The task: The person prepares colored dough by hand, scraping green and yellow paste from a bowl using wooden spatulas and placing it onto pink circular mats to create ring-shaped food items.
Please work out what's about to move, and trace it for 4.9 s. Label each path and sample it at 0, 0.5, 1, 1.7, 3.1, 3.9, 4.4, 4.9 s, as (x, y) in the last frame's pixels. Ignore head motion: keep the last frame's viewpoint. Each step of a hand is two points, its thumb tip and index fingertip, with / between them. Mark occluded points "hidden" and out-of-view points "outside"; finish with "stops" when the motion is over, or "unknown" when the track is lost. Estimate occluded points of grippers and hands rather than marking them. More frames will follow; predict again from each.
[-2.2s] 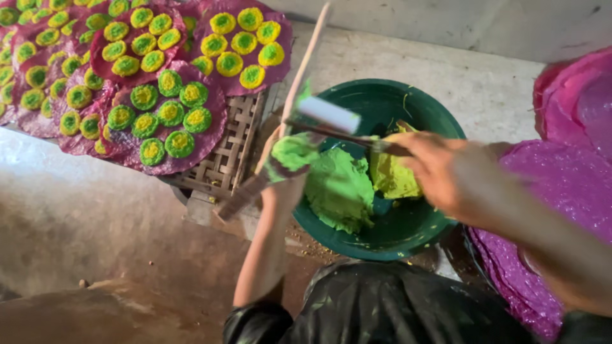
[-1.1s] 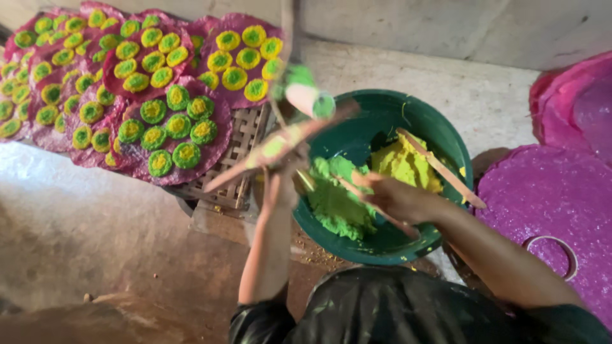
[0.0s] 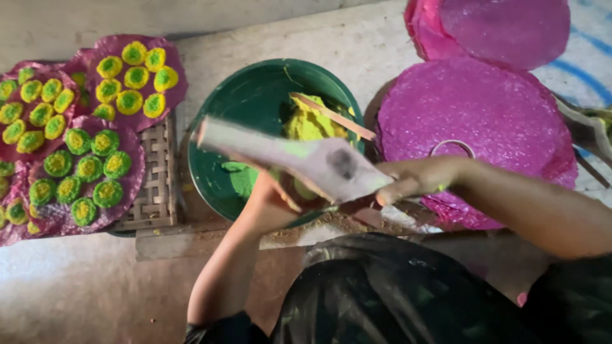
wooden dough press: (325, 174) outside outside (567, 123) (456, 113) (558, 99) (602, 137) (606, 140)
dark wooden spatula: (272, 159) (311, 148) (159, 196) (242, 187) stops
thin ring mold: (451, 158) (451, 158) (451, 158) (439, 143) (433, 145) (433, 145) (432, 157) (407, 120)
stack of round pink mats: (475, 139) (475, 139) (475, 139) (475, 139) (475, 139) (475, 139) (475, 139) (435, 141)
left hand: (324, 198)/(324, 162) (319, 155)/(315, 135) (159, 201)/(145, 220) (417, 145)/(412, 137) (375, 85)/(388, 85) (438, 133)/(421, 104) (439, 178)/(426, 132) (380, 126)/(360, 100)
right hand: (377, 205)/(342, 192) outside/(577, 155) outside/(598, 168) (573, 176)/(540, 150) (486, 121)/(484, 136) (603, 114)/(560, 144) outside/(572, 160) outside/(570, 160)

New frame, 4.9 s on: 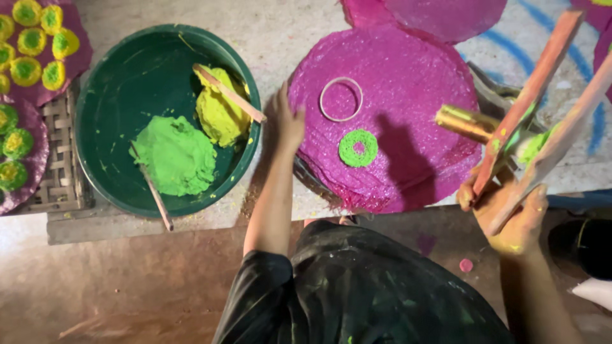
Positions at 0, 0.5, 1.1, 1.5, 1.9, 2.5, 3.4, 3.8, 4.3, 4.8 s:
wooden dough press: (521, 145) (517, 136) (395, 133) (365, 104) (376, 98) (380, 105) (452, 54) (433, 289) (396, 281) (366, 194)
thin ring mold: (341, 99) (361, 116) (360, 132) stops
stack of round pink mats: (384, 118) (400, 101) stops
left hand: (313, 105)/(288, 75) (352, 145)/(357, 134) (285, 75)/(333, 66) (263, 64)/(291, 75) (287, 60)/(305, 73) (290, 62)/(307, 77) (398, 101)/(373, 53) (451, 306)/(469, 290) (348, 257)/(355, 243) (349, 237)/(377, 222)
right hand: (552, 193)/(488, 161) (551, 188)/(483, 168) (432, 129)/(421, 158) (395, 110)/(415, 142) (403, 103)/(417, 124) (404, 109)/(416, 128) (484, 95)/(471, 91) (507, 274)/(510, 223) (525, 331)/(511, 289) (466, 172)/(463, 162)

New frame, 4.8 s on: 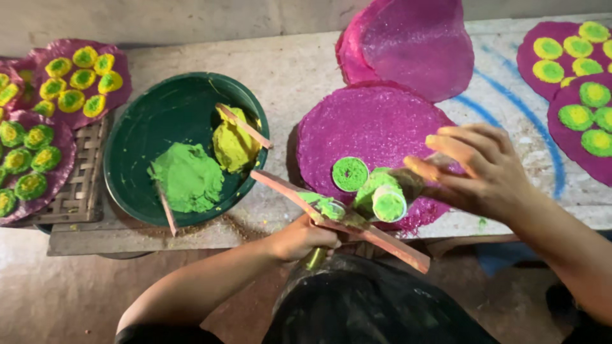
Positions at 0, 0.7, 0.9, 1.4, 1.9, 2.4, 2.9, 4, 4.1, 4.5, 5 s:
wooden dough press: (349, 208) (348, 211) (352, 214) (348, 209) (345, 205) (267, 194) (249, 205) (249, 198) (242, 199) (244, 185) (79, 239)
thin ring mold: (350, 174) (350, 174) (350, 174) (350, 174) (350, 174) (346, 174) (352, 168) (352, 153) stops
green dough ring: (350, 174) (350, 174) (350, 174) (350, 174) (350, 174) (350, 174) (350, 174) (335, 173) (335, 166) (232, 178) hidden
left hand: (333, 244)/(357, 233) (325, 246)/(340, 234) (327, 248)/(346, 235) (328, 243)/(343, 234) (327, 238)/(340, 232) (279, 219)/(280, 198) (266, 227)/(264, 212) (263, 220)/(256, 201) (257, 216)/(248, 198) (254, 183)/(231, 164) (113, 229)/(87, 222)
right hand: (420, 182)/(415, 171) (411, 239)/(402, 230) (394, 233)/(404, 240) (472, 249)/(476, 242) (433, 213)/(401, 217) (344, 194)/(361, 146) (346, 190)/(363, 144) (341, 184)/(335, 166) (337, 172)/(333, 162) (268, 185)/(253, 164) (185, 181)/(186, 177)

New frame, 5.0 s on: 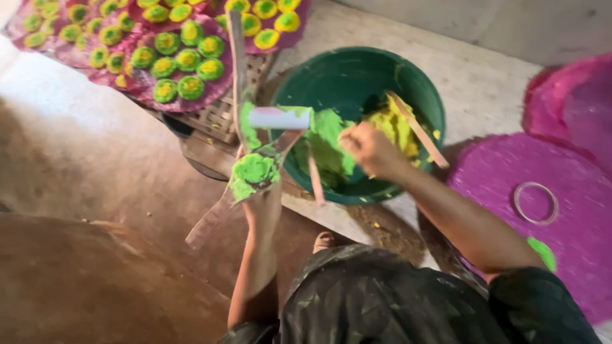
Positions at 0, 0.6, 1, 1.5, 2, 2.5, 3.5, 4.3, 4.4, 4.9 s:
wooden dough press: (253, 162) (253, 110) (274, 96) (272, 90) (296, 110) (275, 96) (292, 126) (291, 134) (283, 125) (285, 136)
dark wooden spatula: (314, 172) (326, 141) (324, 121) (332, 133) (372, 116) (313, 110) (361, 132) (358, 133) (379, 121) (367, 141)
left hand: (280, 166)/(268, 150) (267, 118)/(251, 96) (283, 113)/(273, 85) (283, 109)/(265, 76) (295, 122)/(294, 96) (280, 105)/(267, 75) (305, 142)/(303, 103) (291, 131)/(305, 118) (274, 113)/(291, 106) (289, 138)/(292, 111)
right hand: (346, 147)/(343, 143) (352, 163)/(341, 150) (334, 144)/(324, 117) (341, 154)/(333, 130) (335, 128)/(329, 117) (324, 135)/(321, 116) (309, 142)/(311, 135) (299, 140)/(304, 136) (315, 135)/(316, 132) (309, 145)/(309, 139)

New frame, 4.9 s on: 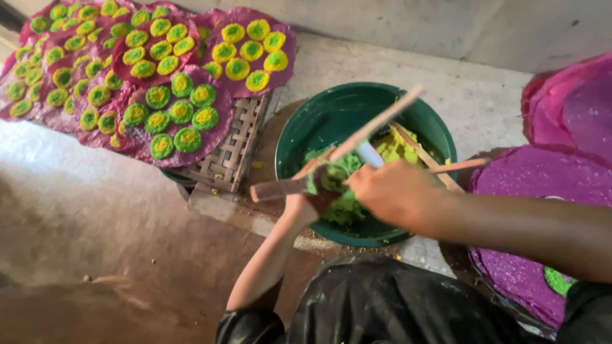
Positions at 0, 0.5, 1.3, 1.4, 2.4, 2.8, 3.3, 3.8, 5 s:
wooden dough press: (330, 174) (300, 149) (296, 156) (296, 147) (293, 124) (364, 172) (432, 248) (597, 246) outside
dark wooden spatula: (426, 171) (359, 191) (394, 118) (385, 122) (363, 157) (350, 174) (334, 195) stops
left hand: (336, 176)/(333, 147) (312, 153)/(288, 129) (306, 187)/(307, 169) (312, 180)/(308, 160) (318, 149)/(309, 126) (358, 214)/(372, 199) (419, 256)/(430, 235) (558, 257)/(590, 233) (556, 187)/(553, 181)
right hand: (372, 187)/(369, 180) (369, 201)/(354, 181) (404, 127)/(382, 106) (400, 137)/(383, 114) (371, 174)/(363, 157) (405, 163)/(375, 144) (476, 276)/(482, 250) outside/(590, 262) outside

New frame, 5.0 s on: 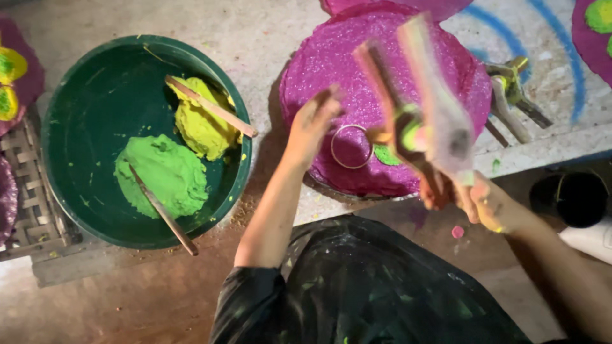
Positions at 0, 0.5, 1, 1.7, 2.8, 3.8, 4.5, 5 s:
wooden dough press: (430, 139) (384, 132) (374, 137) (363, 151) (492, 147) (358, 131) (347, 110) (352, 118)
stack of round pink mats: (384, 100) (384, 100) (384, 100) (384, 100) (384, 110) (373, 108) stops
left hand: (324, 103)/(335, 86) (283, 77)/(303, 79) (285, 89)/(300, 91) (278, 101)/(294, 101) (313, 123)/(287, 84) (254, 83)/(290, 82) (257, 69)/(278, 82) (267, 81)/(286, 90)
right hand: (464, 193)/(426, 189) (425, 141)/(423, 181) (403, 147)/(422, 180) (394, 158)/(417, 191) (538, 192)/(467, 187) (395, 135)/(400, 171) (366, 115)/(377, 122) (379, 122)/(383, 130)

